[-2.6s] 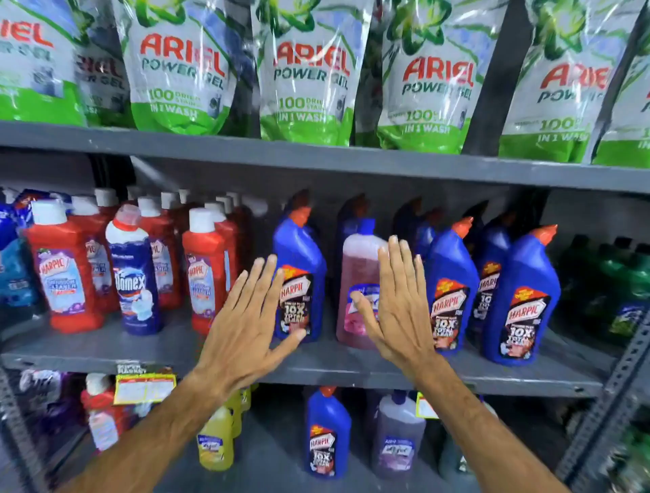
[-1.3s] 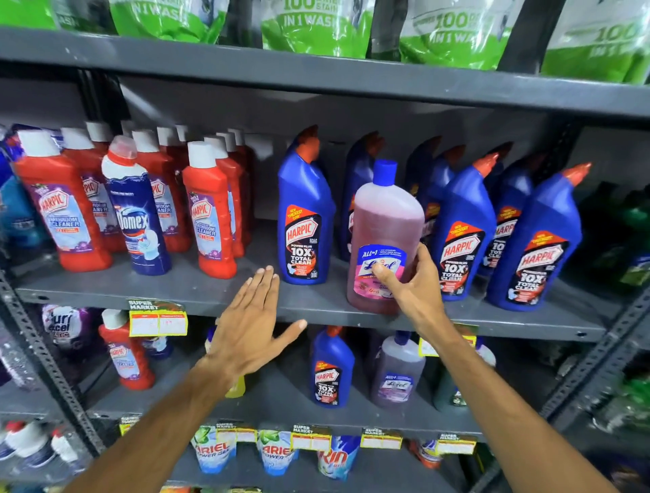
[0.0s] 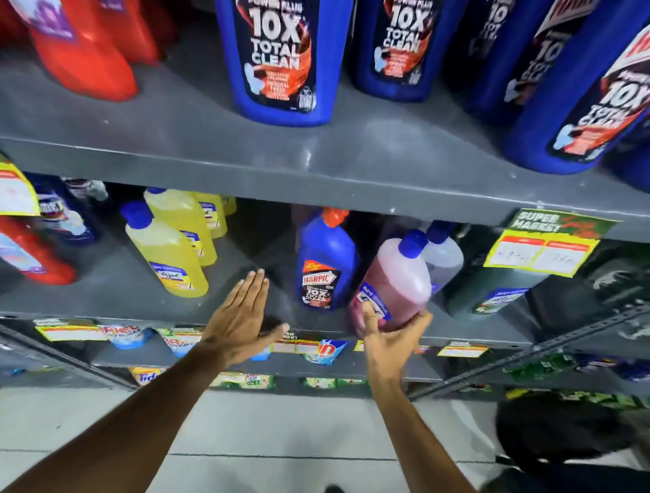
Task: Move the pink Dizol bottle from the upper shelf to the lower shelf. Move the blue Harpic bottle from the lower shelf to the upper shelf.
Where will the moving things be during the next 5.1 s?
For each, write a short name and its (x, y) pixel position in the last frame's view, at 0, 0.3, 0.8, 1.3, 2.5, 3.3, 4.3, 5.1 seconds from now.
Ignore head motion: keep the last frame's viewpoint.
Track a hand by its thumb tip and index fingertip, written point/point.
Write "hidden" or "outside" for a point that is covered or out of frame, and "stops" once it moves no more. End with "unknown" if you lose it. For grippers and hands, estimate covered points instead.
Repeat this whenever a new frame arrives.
blue Harpic bottle: (324, 262) (324, 262) (324, 262) (318, 259) (485, 58) outside (425, 8) (432, 3)
left hand: (285, 324)/(261, 277) (285, 323)/(261, 280) (287, 322)/(262, 281) (287, 321)/(262, 278) (279, 234)/(181, 71) (296, 173)/(211, 77) (294, 175)/(213, 75) (297, 166)/(213, 73)
right hand: (366, 304)/(403, 299) (359, 302)/(398, 296) (347, 306)/(404, 293) (304, 254)/(334, 222) unknown

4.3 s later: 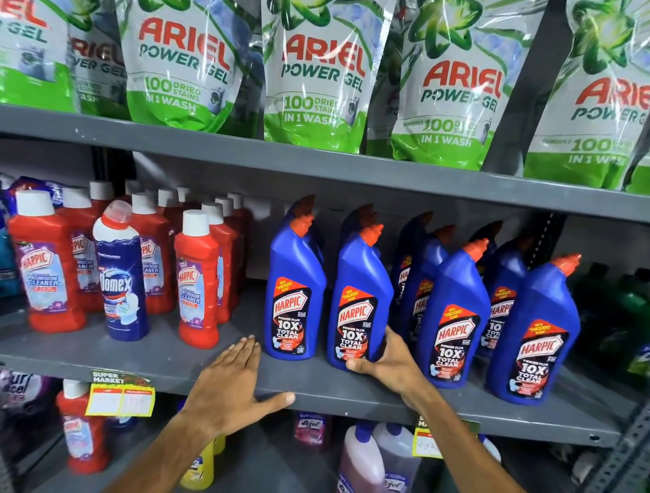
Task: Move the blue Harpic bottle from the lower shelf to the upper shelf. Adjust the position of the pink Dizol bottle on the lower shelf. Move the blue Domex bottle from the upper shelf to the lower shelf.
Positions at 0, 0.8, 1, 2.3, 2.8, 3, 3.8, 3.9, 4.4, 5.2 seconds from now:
pink Dizol bottle: (361, 464) (361, 464) (361, 464) (314, 448) stops
blue Harpic bottle: (360, 300) (361, 301) (359, 313) stops
blue Domex bottle: (121, 275) (121, 275) (121, 275) (121, 275) (121, 275) (121, 275) (121, 275) (121, 275) (121, 275) (161, 273)
left hand: (290, 396)/(256, 335) (292, 393)/(256, 335) (292, 394)/(254, 335) outside/(252, 475) outside/(253, 475) outside/(253, 474) outside/(233, 491) outside (52, 463)/outside (36, 376)/(20, 333)
right hand: (345, 371)/(360, 331) (343, 372)/(364, 328) (351, 370)/(385, 326) (300, 489)/(320, 459) outside/(316, 468) outside/(316, 469) outside outside (97, 419)/(94, 406) (117, 307)/(144, 286)

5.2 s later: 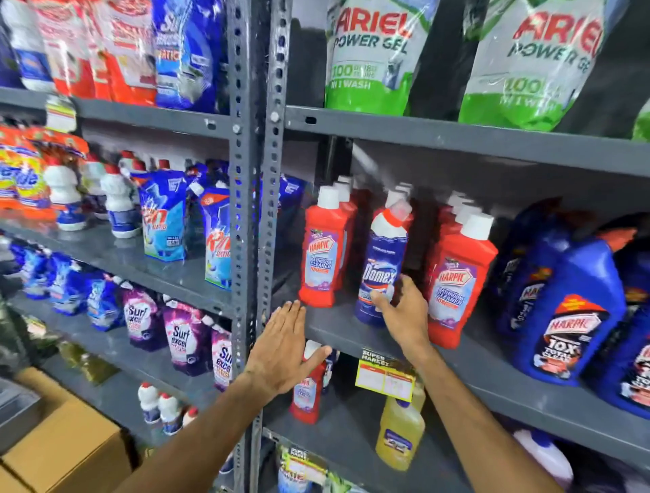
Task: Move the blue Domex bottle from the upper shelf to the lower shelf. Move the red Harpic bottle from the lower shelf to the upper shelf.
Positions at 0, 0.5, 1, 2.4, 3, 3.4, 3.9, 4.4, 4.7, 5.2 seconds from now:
blue Domex bottle: (383, 264) (344, 281) (307, 367) (349, 384) stops
red Harpic bottle: (308, 387) (308, 387) (308, 387) (308, 387) (309, 378) (310, 394) (322, 392) (368, 274) (369, 269) (370, 268)
left hand: (327, 345)/(300, 304) (311, 362)/(280, 310) (283, 435)/(255, 382) (312, 439)/(284, 408) (311, 439)/(284, 409) (307, 457)/(280, 417) (282, 433)/(258, 382) (327, 332)/(299, 291) (329, 329)/(296, 300) (332, 330)/(296, 299)
right hand: (373, 295)/(389, 278) (334, 320)/(350, 296) (298, 404)/(311, 375) (341, 408)/(354, 393) (305, 394)/(320, 377) (306, 407)/(314, 390) (316, 408)/(325, 384) (366, 286)/(377, 268) (368, 271)/(379, 258) (356, 324)/(373, 296)

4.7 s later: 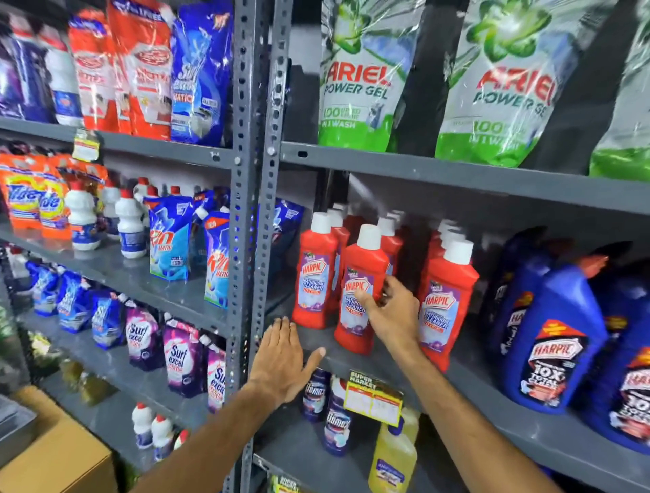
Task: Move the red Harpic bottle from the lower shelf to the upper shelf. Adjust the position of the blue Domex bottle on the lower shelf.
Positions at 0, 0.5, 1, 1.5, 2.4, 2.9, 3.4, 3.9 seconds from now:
blue Domex bottle: (338, 419) (338, 419) (338, 419) (338, 419) (338, 419) (340, 406) (304, 400) (304, 401)
red Harpic bottle: (361, 292) (363, 292) (368, 290) (368, 290) (386, 297) stops
left hand: (319, 349)/(289, 320) (321, 351)/(289, 320) (321, 352)/(289, 322) (321, 350)/(290, 321) (301, 477)/(278, 440) (299, 471)/(274, 434) stops
right hand: (356, 293)/(368, 281) (345, 345)/(364, 318) (353, 339)/(371, 315) (352, 340)/(370, 315) (332, 468)/(340, 439) (328, 444)/(342, 432) (292, 439)/(308, 423) (293, 436)/(312, 421)

